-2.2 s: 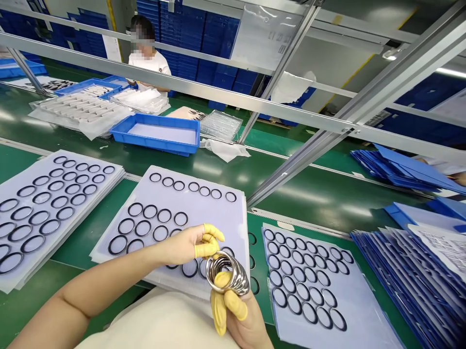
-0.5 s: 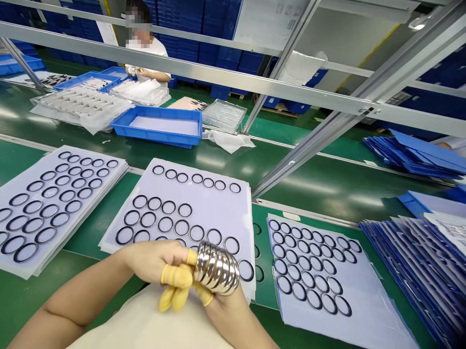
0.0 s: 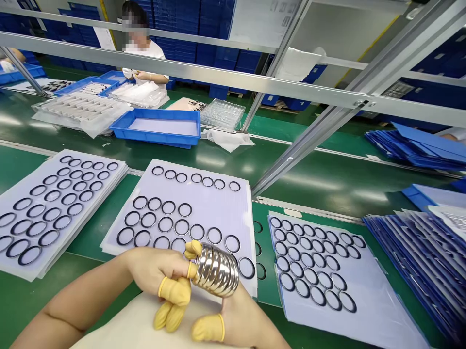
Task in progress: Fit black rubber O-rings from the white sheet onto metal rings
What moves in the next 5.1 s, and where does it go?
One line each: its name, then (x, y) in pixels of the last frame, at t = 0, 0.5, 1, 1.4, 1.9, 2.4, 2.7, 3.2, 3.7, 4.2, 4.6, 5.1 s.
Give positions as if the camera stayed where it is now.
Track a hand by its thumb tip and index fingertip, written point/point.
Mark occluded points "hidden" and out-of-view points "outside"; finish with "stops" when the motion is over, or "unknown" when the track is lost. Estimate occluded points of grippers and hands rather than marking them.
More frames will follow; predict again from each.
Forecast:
stack of shiny metal rings: (216, 270) (222, 278) (216, 284) (216, 288) (220, 297) (222, 288) (230, 286) (234, 294) (250, 298) (247, 301) (238, 301) (232, 291)
left hand: (187, 301)/(208, 312) (188, 291)/(209, 305) (202, 270)/(201, 296) (209, 289)/(201, 296) (207, 294)/(211, 311) (206, 272)/(211, 293) (220, 271)/(228, 283) (204, 323)/(200, 312) (215, 326)/(225, 328) (237, 297)/(234, 302) (230, 295)/(226, 303) (210, 273)/(216, 296)
right hand: outside/(177, 261) outside/(185, 268) outside/(201, 245) outside/(190, 269) outside/(196, 307) (223, 335)/(199, 332) (224, 339)/(203, 299) outside/(196, 293) outside/(209, 274) outside/(208, 270) outside/(216, 252) (223, 332)/(207, 311)

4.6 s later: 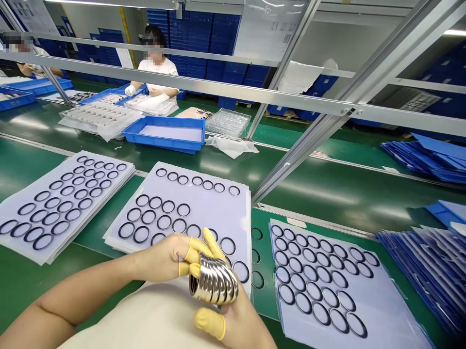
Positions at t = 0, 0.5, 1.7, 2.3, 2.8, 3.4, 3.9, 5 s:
stack of shiny metal rings: (215, 281) (212, 276) (217, 269) (207, 280) (200, 276) (214, 275) (220, 266) (190, 255)
left hand: (207, 275)/(205, 285) (194, 259)/(198, 279) (179, 304)/(201, 302) (200, 275)/(192, 282) (193, 264)/(197, 277) (179, 273)/(188, 285) (176, 286)/(208, 291) (180, 260)/(188, 266)
right hand: (198, 326)/(201, 240) (197, 306)/(188, 292) outside/(186, 246) (190, 334)/(199, 229) (189, 337)/(168, 295) (186, 301)/(173, 294) (184, 310)/(183, 249) (204, 284)/(187, 256)

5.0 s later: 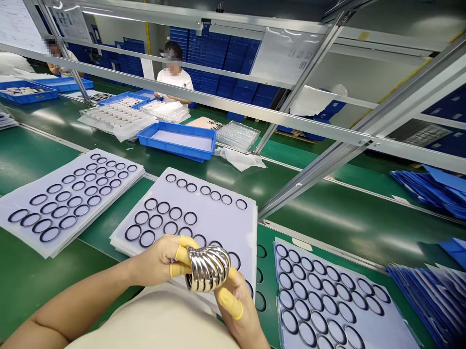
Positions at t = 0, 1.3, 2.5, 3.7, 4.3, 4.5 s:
stack of shiny metal rings: (208, 269) (166, 229) (173, 232) (137, 221) (175, 193) (177, 195)
left hand: (199, 273)/(205, 280) (165, 230)/(167, 229) (173, 233)/(175, 234) (140, 219)/(147, 224) (136, 219)/(143, 214) (129, 220)/(137, 216)
right hand: (224, 301)/(205, 269) (214, 229)/(215, 230) (230, 229)/(228, 230) (135, 220)/(138, 228) (172, 197)/(175, 198) (176, 199)/(178, 199)

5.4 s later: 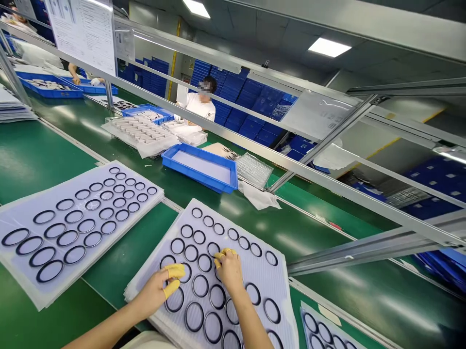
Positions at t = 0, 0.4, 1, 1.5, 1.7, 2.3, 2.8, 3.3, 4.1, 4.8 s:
metal ring with dark rim: (197, 212) (197, 212) (197, 212) (197, 212) (197, 212) (197, 211) (199, 217) (176, 341) outside hidden
metal ring with dark rim: (218, 229) (218, 229) (218, 229) (218, 229) (220, 229) (235, 308) (235, 339) (205, 346) outside hidden
left hand: (180, 282)/(186, 278) (176, 287)/(182, 282) (179, 285)/(186, 282) (173, 276)/(180, 272) (169, 252)/(177, 248) (200, 217)/(200, 212) (198, 221)/(202, 219) (192, 333)/(180, 336) (197, 323)/(207, 311) (222, 340)/(229, 324)
right hand: (217, 258)/(218, 255) (212, 252)/(214, 249) (232, 253)/(234, 250) (221, 234)/(223, 230) (218, 228)/(220, 225) (258, 323)/(243, 322) outside outside outside outside

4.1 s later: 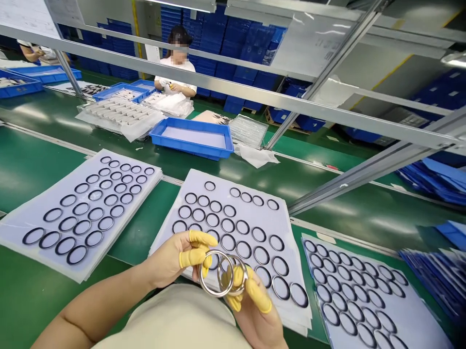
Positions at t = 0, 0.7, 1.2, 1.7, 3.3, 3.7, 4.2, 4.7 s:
metal ring with dark rim: (210, 186) (210, 186) (210, 187) (256, 235) hidden hidden hidden hidden
metal ring with dark rim: (234, 192) (234, 192) (234, 192) (234, 192) (283, 241) (304, 270) hidden hidden
metal ring with dark rim: (246, 197) (246, 197) (246, 197) (246, 197) (246, 197) (246, 197) (248, 198) (287, 238)
stack of shiny metal rings: hidden (242, 293) (262, 277) (277, 266) (308, 278) (318, 276) (326, 277) (333, 279)
left hand: (205, 255)/(214, 248) (230, 264)/(236, 255) (219, 190)/(217, 185) (260, 216)/(255, 212) (291, 219)/(282, 218) (325, 247)/(306, 242) (261, 203)/(259, 198) (304, 219)/(294, 220)
right hand: (250, 281)/(237, 285) (263, 309)/(241, 299) unknown

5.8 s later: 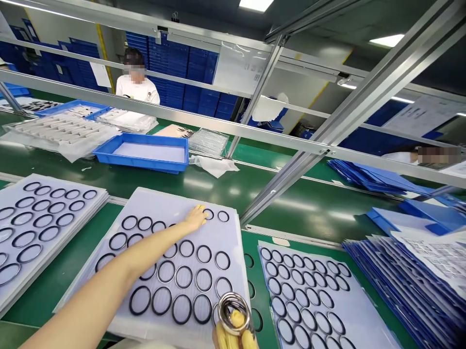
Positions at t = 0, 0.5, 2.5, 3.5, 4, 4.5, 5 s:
metal ring with dark rim: (208, 214) (238, 259) hidden hidden hidden hidden hidden
metal ring with dark rim: (223, 216) (223, 216) (232, 298) hidden hidden hidden hidden
stack of shiny metal rings: (234, 304) (242, 303) hidden outside (138, 348) (144, 326) (152, 302)
left hand: (212, 218)/(212, 212) (232, 242)/(228, 241) (227, 271)/(229, 263) (147, 339)/(169, 337) (149, 327)/(167, 329) (153, 308)/(165, 312) (119, 272)/(131, 279)

